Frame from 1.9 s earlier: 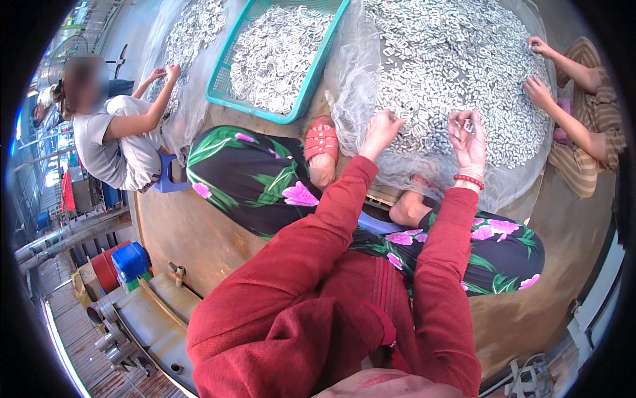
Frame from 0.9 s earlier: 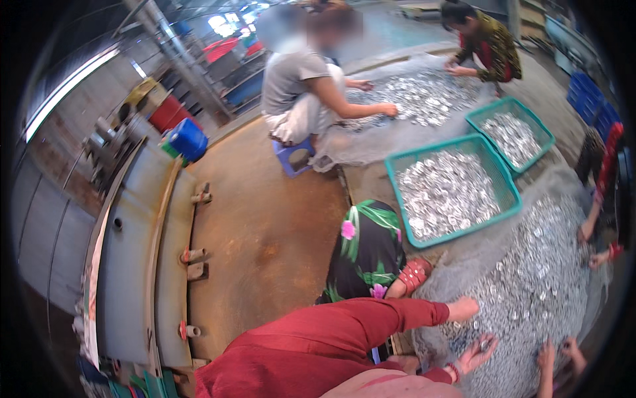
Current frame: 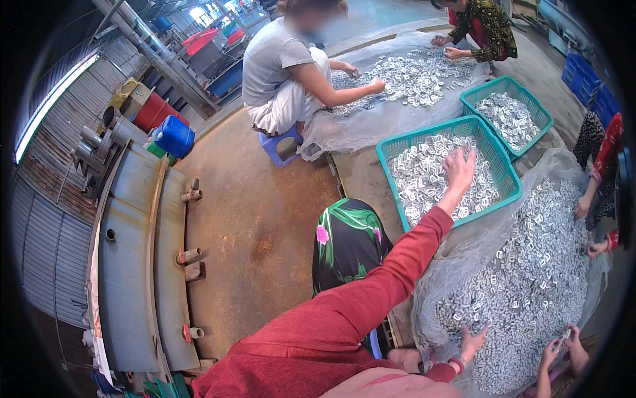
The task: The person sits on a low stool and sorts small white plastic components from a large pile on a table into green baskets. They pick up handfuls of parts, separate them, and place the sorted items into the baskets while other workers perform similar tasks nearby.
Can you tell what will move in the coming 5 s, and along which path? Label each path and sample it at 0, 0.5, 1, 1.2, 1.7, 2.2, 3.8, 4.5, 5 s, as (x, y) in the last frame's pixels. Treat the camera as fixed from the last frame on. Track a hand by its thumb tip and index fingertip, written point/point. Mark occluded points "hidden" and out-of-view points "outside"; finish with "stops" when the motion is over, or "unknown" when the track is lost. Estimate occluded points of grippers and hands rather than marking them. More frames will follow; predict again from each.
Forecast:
handful of white plastic buckles: hidden hidden hidden hidden (488, 287) (489, 294) (494, 315) (481, 175) hidden
left hand: (473, 154)/(470, 148) (485, 306)/(487, 301) (481, 292)/(481, 289) (473, 290)/(473, 286) (497, 286)/(498, 287) (484, 303)/(487, 297) (500, 304)/(500, 304) (472, 166)/(487, 170) (498, 291)/(503, 286)
right hand: (467, 331)/(488, 325) (480, 332)/(488, 331) (486, 325)/(485, 322) (479, 338)/(480, 338) (470, 332)/(472, 336) (468, 336)/(479, 336) (499, 324)/(501, 320) (531, 314)/(538, 310) (482, 324)/(487, 325)

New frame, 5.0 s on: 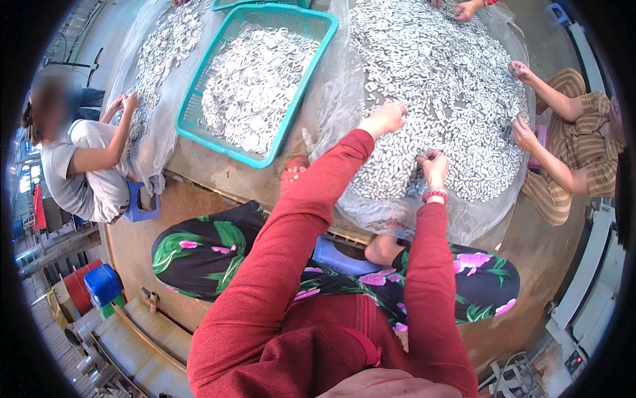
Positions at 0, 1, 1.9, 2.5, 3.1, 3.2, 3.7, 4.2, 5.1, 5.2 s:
handful of white plastic buckles: hidden (429, 164) (412, 166) (395, 155) hidden hidden hidden hidden hidden hidden
left hand: (402, 123)/(403, 114) (395, 147)/(396, 146) (399, 160)/(399, 159) (384, 133)/(402, 142) (371, 101)/(379, 87) (385, 113)/(397, 100) (384, 91)/(394, 100) (397, 109)/(405, 106) (402, 107)/(396, 115) (407, 94)/(408, 99)
right hand: (420, 158)/(427, 154) (431, 165)/(427, 144) (423, 156)/(420, 151) (407, 155)/(407, 145) (416, 138)/(421, 140) (417, 138)/(421, 142) (416, 122)/(418, 117) (435, 141)/(437, 131) (446, 137)/(446, 137) (427, 130)/(433, 131)

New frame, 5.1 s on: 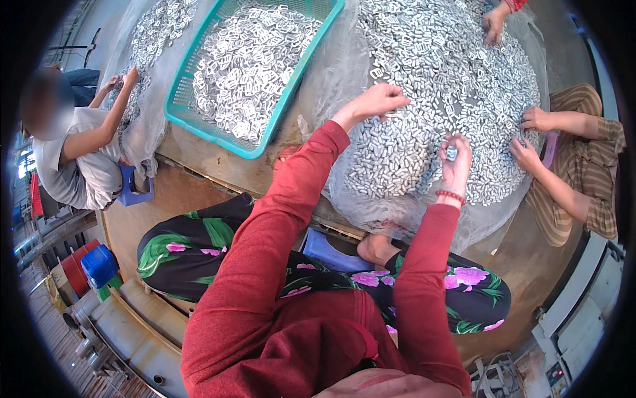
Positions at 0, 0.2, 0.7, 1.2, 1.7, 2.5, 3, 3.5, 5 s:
handful of white plastic buckles: hidden (406, 100) (396, 85) (386, 72) (388, 97) (390, 141) hidden hidden hidden
left hand: (409, 101)/(401, 108) (416, 87)/(416, 91) (402, 103)/(397, 99) (403, 55)/(411, 59) (415, 89)/(403, 87) (379, 112)/(401, 117) (320, 93)/(347, 82) (397, 66)/(383, 48) (395, 121)/(398, 110)
right hand: (454, 137)/(453, 136) (433, 124)/(439, 126) (415, 122)/(415, 133) (418, 140)/(426, 139) (419, 141)/(431, 138) (380, 146)/(387, 127) (509, 98)/(503, 78) (453, 107)/(475, 91) (436, 145)/(433, 131)

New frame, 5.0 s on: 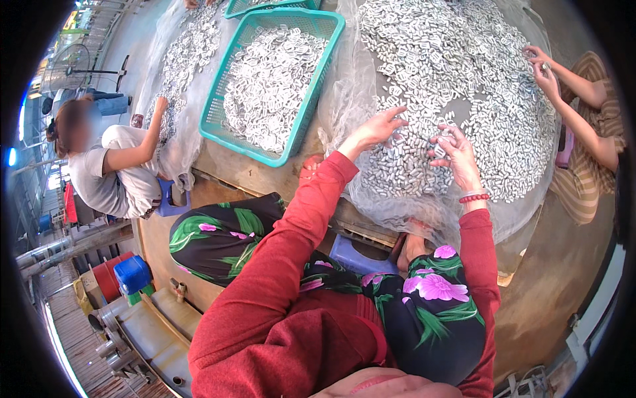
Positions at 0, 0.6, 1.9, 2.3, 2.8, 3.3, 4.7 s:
handful of white plastic buckles: hidden (435, 149) (466, 137) (469, 144) (472, 154) hidden hidden
left hand: (402, 123)/(405, 113) (394, 116)/(403, 112) (416, 106)/(401, 98) (411, 80)/(412, 90) (425, 119)/(427, 111) (427, 120)/(430, 106) (431, 123)/(429, 114)
right hand: (442, 139)/(439, 128) (433, 146)/(447, 115) (466, 128)/(466, 124) (431, 125)/(436, 122) (476, 148)/(472, 139) (434, 127)/(440, 126) (452, 137)/(457, 137)

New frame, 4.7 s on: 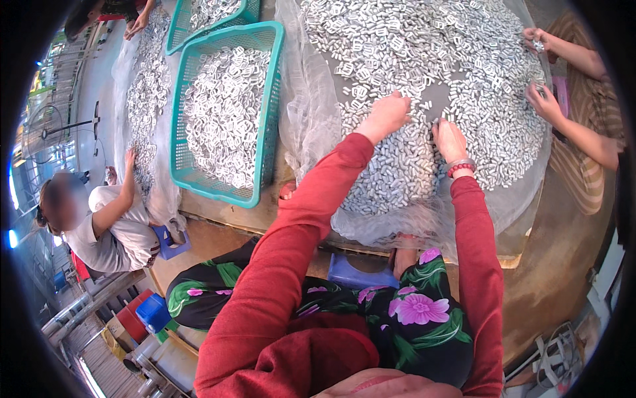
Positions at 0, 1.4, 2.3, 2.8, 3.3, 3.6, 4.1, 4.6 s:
handful of white plastic buckles: hidden (445, 148) (453, 149) (459, 149) (426, 159) (421, 167) (436, 157) (379, 174)
left hand: (408, 119)/(405, 109) (377, 85)/(378, 84) (364, 91)/(355, 78) (405, 126)/(402, 132) (411, 147)/(403, 137) (404, 155)/(405, 146) (411, 175)/(414, 170) (372, 149)/(388, 143)
right hand: (435, 128)/(441, 127) (447, 124)/(440, 128) (420, 122)/(424, 119) (468, 126)/(453, 132) (429, 150)/(423, 133) (410, 161)/(405, 149) (438, 135)/(435, 127) (366, 180)/(356, 161)

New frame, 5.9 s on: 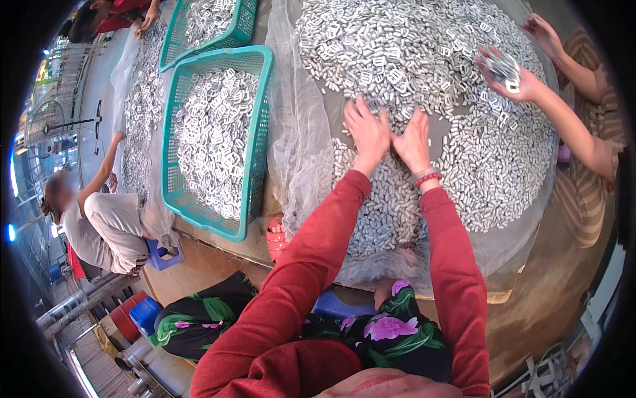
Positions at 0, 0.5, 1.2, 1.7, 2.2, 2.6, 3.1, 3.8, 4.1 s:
handful of white plastic buckles: hidden hidden (417, 197) (417, 195) (418, 212) (411, 213) (401, 215) (427, 232) (433, 215)
handful of white plastic buckles: hidden hidden hidden hidden hidden (370, 214) (353, 214) (335, 212) (367, 177)
left hand: (384, 110)/(358, 96) (409, 162)/(395, 137) (393, 170)/(383, 151) (363, 177)/(370, 154) (376, 195)/(372, 194) (362, 209)/(376, 193) (364, 203)/(370, 201) (333, 187)/(344, 201) (380, 165)/(384, 157)
right hand: (391, 128)/(416, 106) (404, 172)/(413, 148) (413, 201)/(410, 186) (420, 181)/(412, 180) (424, 209)/(422, 201) (399, 195)/(409, 192) (415, 204)/(411, 198) (436, 226)/(447, 195) (453, 214)/(453, 193)

